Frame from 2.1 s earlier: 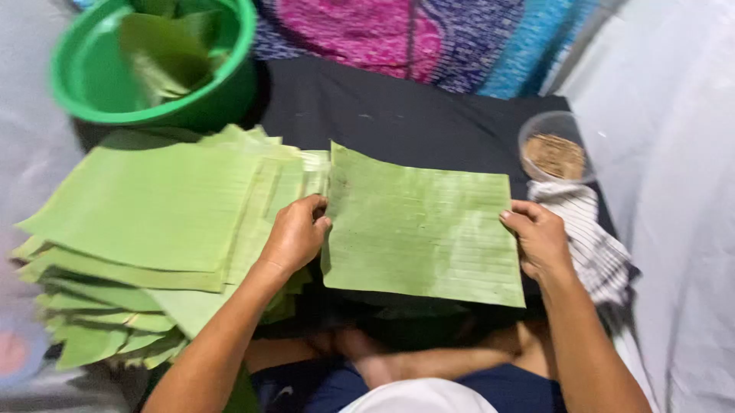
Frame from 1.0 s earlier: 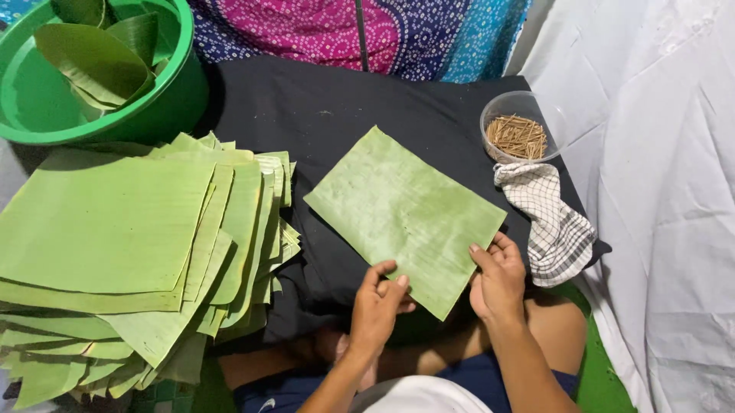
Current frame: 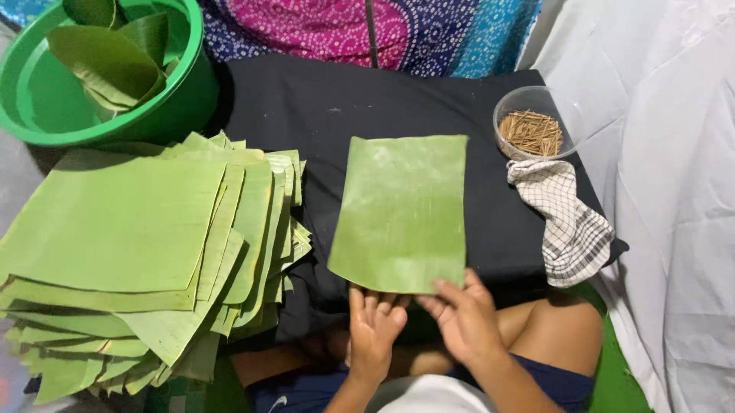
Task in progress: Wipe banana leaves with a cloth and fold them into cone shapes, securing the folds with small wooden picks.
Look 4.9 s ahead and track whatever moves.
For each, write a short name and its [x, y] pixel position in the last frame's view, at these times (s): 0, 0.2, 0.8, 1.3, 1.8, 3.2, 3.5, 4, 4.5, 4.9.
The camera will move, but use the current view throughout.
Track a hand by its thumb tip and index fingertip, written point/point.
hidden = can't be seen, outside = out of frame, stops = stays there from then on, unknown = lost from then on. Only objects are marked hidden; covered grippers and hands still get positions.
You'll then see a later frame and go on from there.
green banana leaf sheet: [403, 215] [397, 226] [437, 241] [421, 234] [401, 223] [434, 210] stops
white checkered cloth: [565, 221] [565, 221] [565, 221] [565, 221] [565, 221] [501, 197] [388, 245] [384, 210] [473, 179] [392, 229]
left hand: [402, 317]/[371, 269] [355, 290]/[343, 263] [347, 249]/[333, 206] [391, 215]/[384, 181] [403, 222]/[388, 197] [351, 216]/[329, 193] [350, 229]/[339, 199] [356, 238]/[349, 211] [356, 234]/[351, 215] [356, 237]/[352, 217]
right hand: [441, 285]/[442, 265] [430, 293]/[420, 281] [506, 277]/[504, 255] [498, 245]/[490, 228] [474, 221]/[481, 192] [508, 202]/[521, 177] [369, 248]/[358, 223] [360, 206]/[358, 183] [450, 168]/[463, 147] [365, 227]/[367, 199]

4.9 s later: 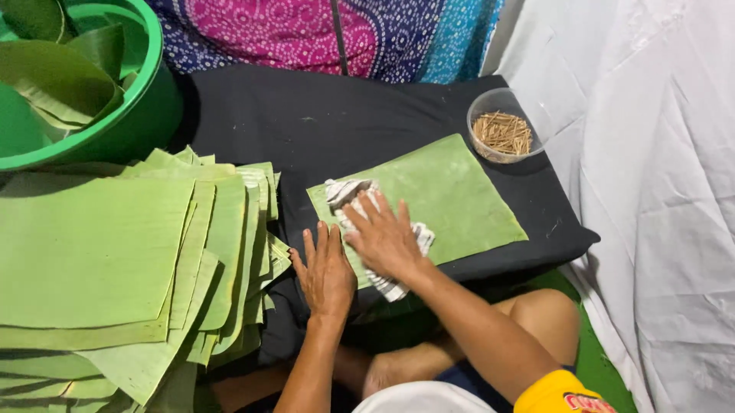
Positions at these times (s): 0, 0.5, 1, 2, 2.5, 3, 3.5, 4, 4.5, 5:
green banana leaf sheet: [415, 210] [415, 210] [415, 210] [415, 210] [415, 210] [415, 210] [415, 210] [420, 199] [422, 176] [394, 180]
white checkered cloth: [377, 236] [461, 220] [416, 193] [482, 213] [492, 219] [499, 212] [502, 186] [499, 181] [568, 129] [410, 173]
left hand: [340, 246]/[335, 226] [339, 247]/[334, 228] [338, 246]/[331, 227] [335, 245]/[330, 227] [382, 303]/[389, 268] [370, 292]/[370, 250] [372, 285]/[379, 266] [366, 270]/[369, 266] [334, 131]/[336, 117] [314, 153]/[303, 153]
right hand: [349, 236]/[348, 207] [427, 214]/[437, 188] [387, 187]/[391, 162] [453, 208]/[459, 181] [474, 205]/[470, 186] [486, 195]/[483, 176] [503, 167]/[498, 147] [508, 165]/[506, 146] [591, 125]/[599, 93] [415, 148]/[407, 130]

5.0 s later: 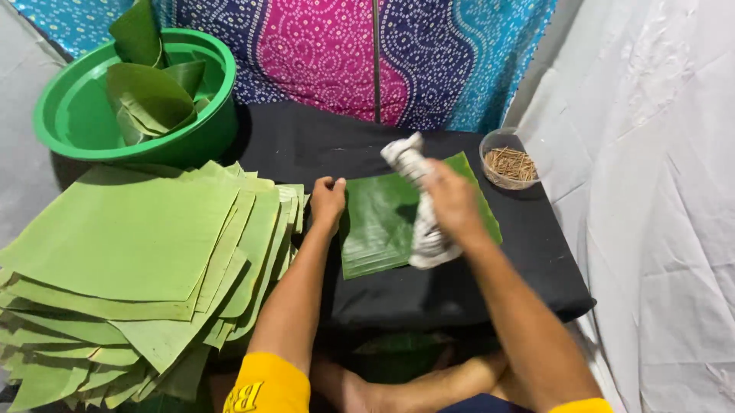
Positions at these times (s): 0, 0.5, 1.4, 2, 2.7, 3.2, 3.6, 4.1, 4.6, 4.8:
green banana leaf sheet: [411, 215] [417, 220] [417, 220] [417, 220] [417, 220] [417, 220] [417, 220] [416, 219] [434, 188] [455, 231]
white checkered cloth: [425, 204] [374, 231] [426, 193] [418, 196] [395, 231] [431, 227] [417, 205] [500, 233] [538, 234] [538, 234]
left hand: [342, 181]/[332, 181] [337, 207]/[336, 192] [342, 210]/[339, 191] [342, 212]/[340, 193] [342, 210]/[339, 191] [345, 209]/[341, 192] [345, 209]/[342, 192] [343, 209]/[341, 191] [364, 205]/[376, 203] [371, 262]/[385, 266]
right hand: [431, 182]/[426, 166] [349, 237]/[353, 211] [408, 188]/[410, 173] [398, 193]/[401, 175] [371, 230]/[371, 208] [406, 231]/[407, 210] [396, 200]/[396, 182] [484, 228]/[478, 211] [570, 186]/[506, 195] [558, 196]/[516, 198]

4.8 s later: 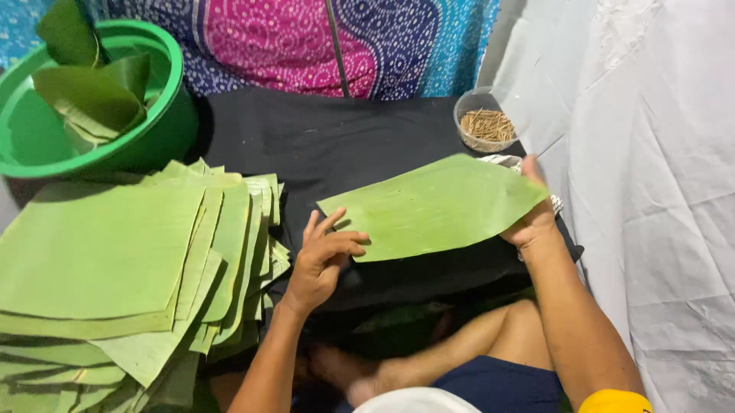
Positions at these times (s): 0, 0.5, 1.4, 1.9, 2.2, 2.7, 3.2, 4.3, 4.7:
green banana leaf sheet: [434, 206] [401, 217] [403, 217] [398, 223] [397, 224] [394, 219] [385, 227] [378, 187] [402, 190]
left hand: [349, 250]/[363, 253] [381, 246]/[373, 219] [405, 224]/[391, 203] [369, 205]/[382, 166] [385, 190]/[402, 187] [373, 192]/[379, 178] [373, 199]/[372, 197] [351, 197]/[357, 175] [382, 201]/[387, 178]
right hand: [534, 157]/[492, 165] [467, 227]/[462, 217] [448, 209]/[447, 182] [435, 226]/[419, 217] [430, 237]/[418, 222] [455, 192]/[442, 187] [444, 196]/[434, 193] [432, 227]/[413, 216] [422, 199]/[424, 190]

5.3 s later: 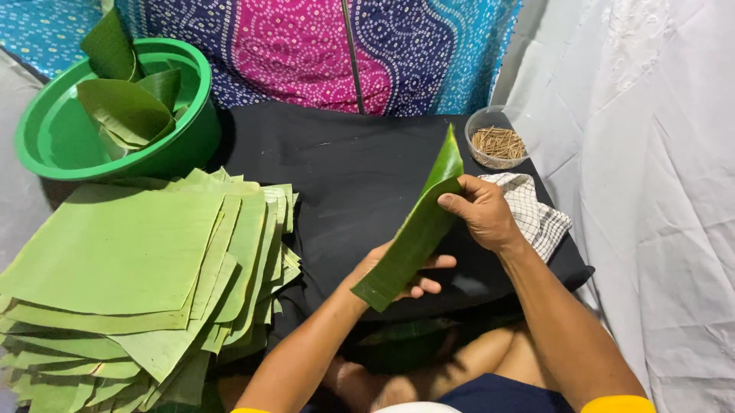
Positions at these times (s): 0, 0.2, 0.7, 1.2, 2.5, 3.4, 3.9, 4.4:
green banana leaf sheet: [420, 229] [409, 200] [399, 193] [400, 215] [380, 227] [376, 225] [379, 220] [401, 192]
left hand: [400, 233]/[432, 241] [414, 232]/[405, 218] [402, 227]/[388, 197] [391, 216]/[382, 196] [384, 230]/[365, 215] [390, 237]/[377, 219] [394, 237]/[376, 219] [421, 209]/[402, 191]
right hand: [436, 199]/[442, 198] [447, 198]/[459, 161] [402, 224]/[416, 190] [422, 235]/[413, 215] [401, 241]/[392, 217] [399, 238]/[392, 217] [399, 243]/[396, 219] [487, 166]/[485, 163]

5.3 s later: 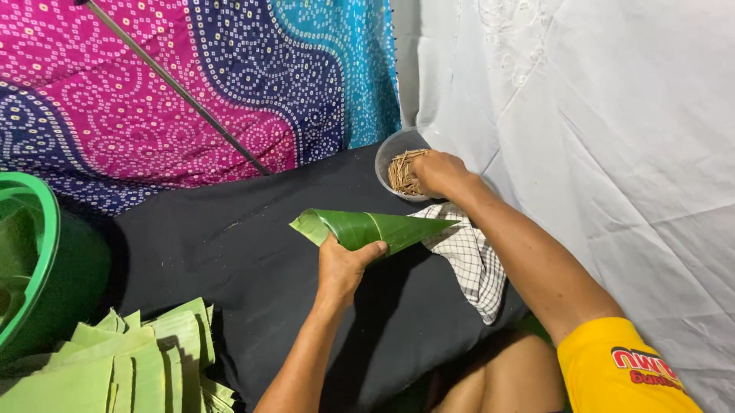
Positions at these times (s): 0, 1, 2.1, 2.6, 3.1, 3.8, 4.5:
green banana leaf sheet: [367, 232] [360, 234] [323, 295] [317, 300] [311, 319] [327, 311] [337, 313]
small wooden pick: hidden [393, 241] [351, 307] [353, 309] [350, 318] [346, 317] [359, 310]
left hand: [391, 247]/[369, 232] [381, 246]/[364, 235] [347, 305]/[326, 295] [349, 315]/[328, 305] [343, 326]/[331, 319] [337, 313]/[329, 307] [351, 312]/[344, 308]
right hand: [422, 187]/[421, 180] [404, 248]/[399, 241] [363, 313]/[353, 306] [364, 316]/[357, 310] [359, 322]/[353, 316] [354, 325]/[347, 316] [363, 319]/[366, 308]

